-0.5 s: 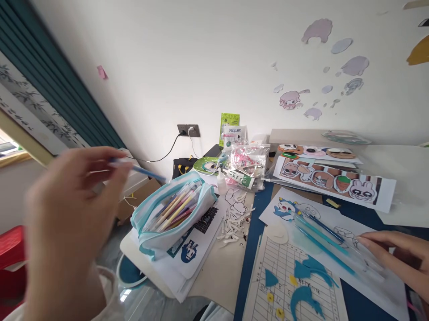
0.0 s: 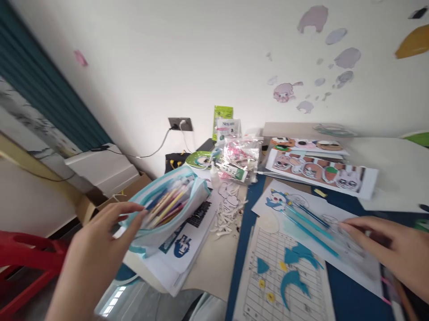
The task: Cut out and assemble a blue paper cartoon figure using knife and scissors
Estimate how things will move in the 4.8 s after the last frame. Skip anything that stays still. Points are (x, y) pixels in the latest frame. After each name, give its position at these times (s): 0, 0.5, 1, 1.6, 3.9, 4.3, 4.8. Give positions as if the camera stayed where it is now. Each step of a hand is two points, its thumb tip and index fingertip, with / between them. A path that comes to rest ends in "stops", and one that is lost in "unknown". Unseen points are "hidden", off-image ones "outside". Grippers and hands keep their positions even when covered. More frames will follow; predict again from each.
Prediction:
curved blue paper cutout: (292, 281) (292, 281) (290, 274) (314, 264) (296, 248) stops
right hand: (339, 224)/(336, 229) (315, 261)/(305, 256) (320, 245)/(309, 242) (333, 277)/(313, 248) (314, 271)/(297, 236) (312, 268)/(295, 236) (307, 267)/(296, 237)

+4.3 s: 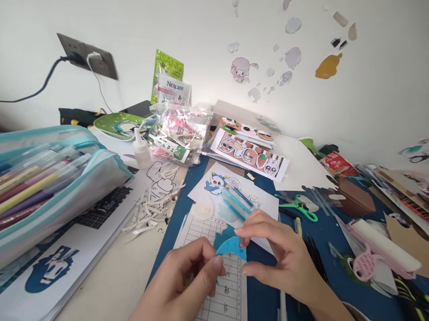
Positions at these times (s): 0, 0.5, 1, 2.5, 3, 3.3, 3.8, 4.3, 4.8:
curved blue paper cutout: (231, 247) (232, 247) (233, 251) (259, 201) (256, 205) (250, 206) (235, 229) (233, 236) (234, 239)
right hand: (244, 268)/(233, 232) (238, 260)/(234, 234) (239, 271)/(235, 239) (265, 212)/(274, 202) (264, 215)/(270, 203) (261, 215)/(262, 202) (245, 240)/(242, 219) (245, 253)/(239, 228) (248, 255)/(239, 230)

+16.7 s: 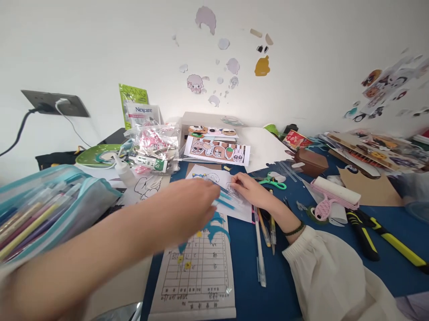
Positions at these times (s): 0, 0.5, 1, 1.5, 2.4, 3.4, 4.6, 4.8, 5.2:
small white paper cutout with line drawing: hidden hidden hidden hidden (227, 186) (226, 190) (230, 180) stops
right hand: (232, 183)/(234, 187) (233, 184)/(235, 190) (233, 185)/(236, 190) (234, 185)/(236, 191) (232, 187)/(229, 184) (230, 192)/(229, 195) (236, 177)/(233, 184) (234, 179)/(228, 177) (235, 178)/(229, 172)

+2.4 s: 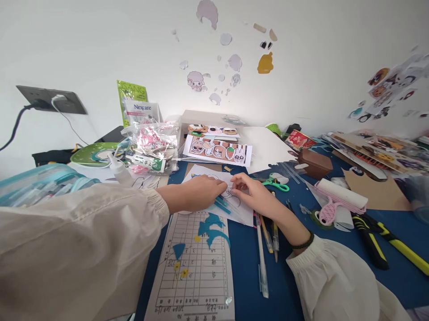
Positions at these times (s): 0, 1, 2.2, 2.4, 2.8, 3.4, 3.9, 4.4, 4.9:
small white paper cutout with line drawing: (228, 188) (227, 192) (231, 182) (232, 180) (230, 179) (230, 182) stops
left hand: (217, 203)/(220, 196) (216, 203)/(225, 195) (228, 186)/(228, 179) (230, 181)/(228, 178) (228, 181)/(226, 181) (233, 184)/(229, 185) (234, 184)/(230, 184) (231, 188)/(227, 186) (226, 188)/(223, 186)
right hand: (233, 189)/(230, 185) (231, 194)/(229, 197) (238, 179)/(234, 186) (235, 181)/(229, 178) (236, 180)/(230, 173) (235, 183)/(230, 183) (239, 184)/(232, 189) (241, 186)/(238, 189) (243, 184)/(241, 187)

